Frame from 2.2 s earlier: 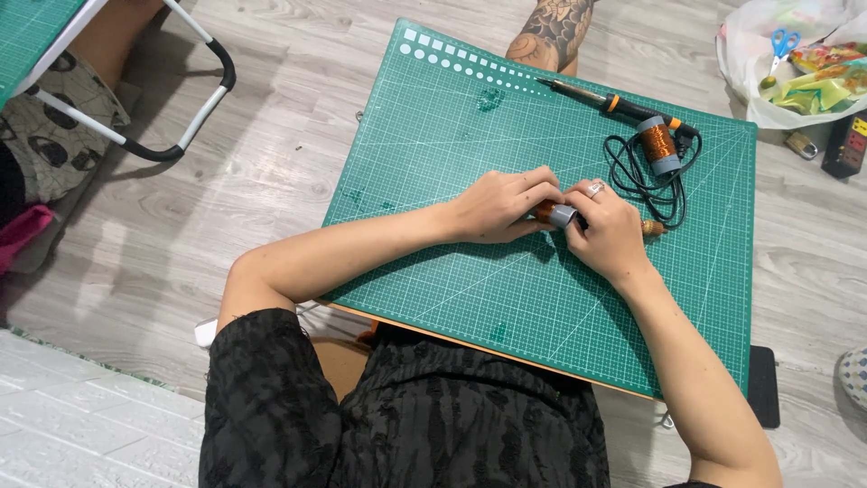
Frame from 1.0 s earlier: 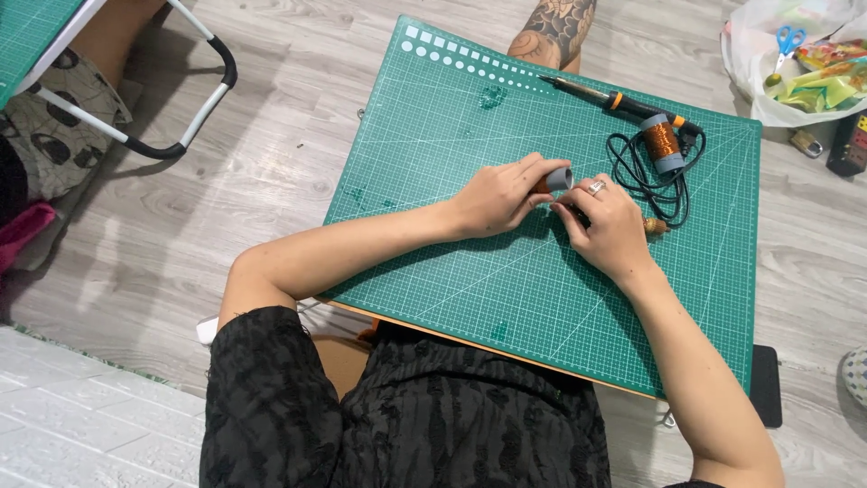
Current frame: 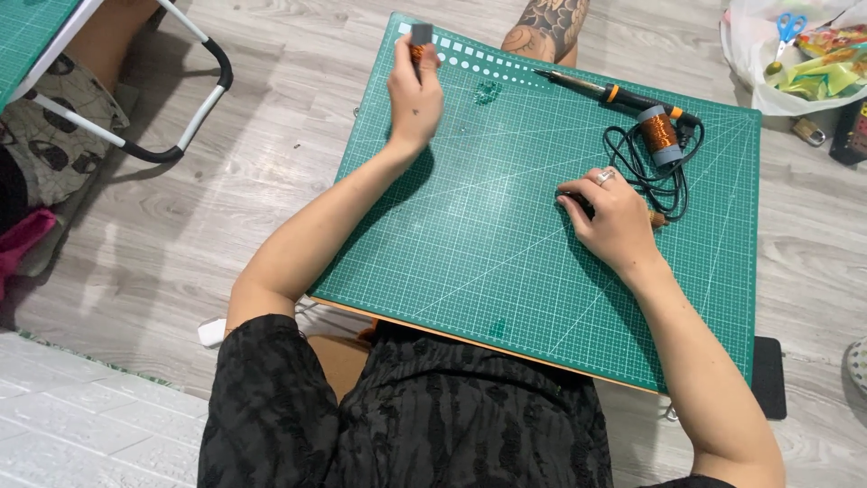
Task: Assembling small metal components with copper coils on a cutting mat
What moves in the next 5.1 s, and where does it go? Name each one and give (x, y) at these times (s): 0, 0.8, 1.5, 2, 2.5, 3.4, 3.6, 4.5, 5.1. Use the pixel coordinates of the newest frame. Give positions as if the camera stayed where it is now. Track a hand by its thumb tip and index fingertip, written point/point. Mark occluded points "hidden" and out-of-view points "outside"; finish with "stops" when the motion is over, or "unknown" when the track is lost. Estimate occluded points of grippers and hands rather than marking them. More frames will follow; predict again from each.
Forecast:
small gray tube with copper coil: (420, 52) (300, 46) (265, 42) (492, 102) (524, 152) (546, 225) (542, 226) (540, 175) (542, 230)
wooden hand tool with brass ends: (631, 213) (633, 212) (630, 209) (658, 220) (649, 213) (653, 206) stops
left hand: (429, 46)/(431, 37) (306, 38)/(310, 37) (269, 35)/(275, 34) (497, 95)/(510, 96) (538, 153)/(544, 145) (549, 240)/(572, 202) (541, 244)/(545, 209) (545, 198)/(541, 142) (541, 237)/(546, 214)
right hand: (564, 198)/(564, 190) (564, 194)/(562, 188) (560, 195)/(557, 190) (596, 180)/(599, 172) (605, 179)/(597, 166) (569, 199)/(558, 194) (572, 192)/(570, 192) (559, 197)/(550, 195) (563, 208)/(553, 205)

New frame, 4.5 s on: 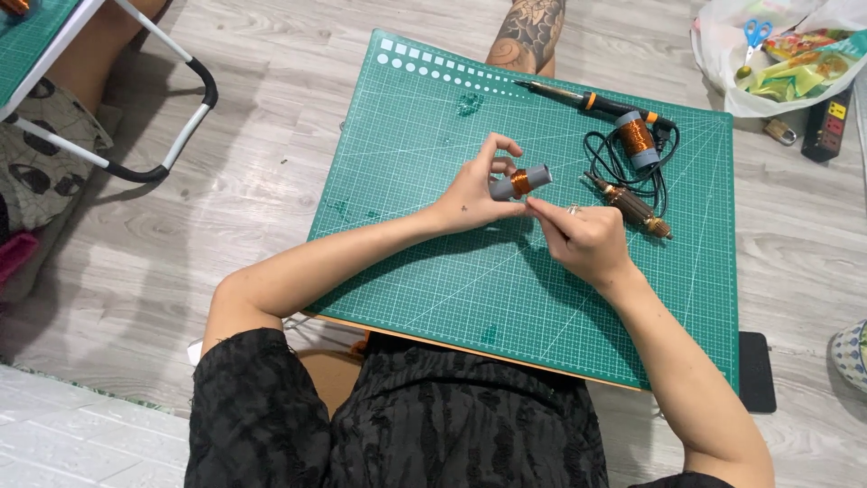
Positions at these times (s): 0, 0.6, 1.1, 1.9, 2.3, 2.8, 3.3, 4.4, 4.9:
small gray tube with copper coil: (522, 182) (527, 235) (533, 196) (534, 225) (532, 193) (528, 180) (529, 180) (535, 212) (533, 182)
left hand: (528, 204)/(521, 150) (526, 242)/(530, 220) (525, 204)/(533, 182) (525, 229)/(528, 216) (526, 199)/(529, 181) (522, 190)/(529, 163) (524, 190)/(531, 163) (526, 222)/(532, 193) (525, 193)/(529, 161)

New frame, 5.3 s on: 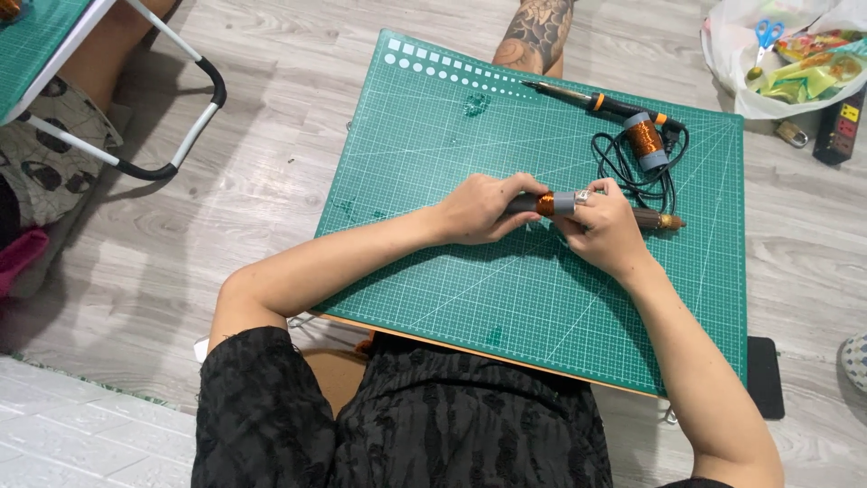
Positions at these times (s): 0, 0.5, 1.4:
small gray tube with copper coil: (546, 205) (546, 223) (545, 211)
left hand: (536, 211)/(540, 188) (537, 230)/(542, 217) (538, 218)/(560, 195)
right hand: (552, 208)/(561, 218) (558, 197)/(563, 195) (560, 205)/(552, 205)

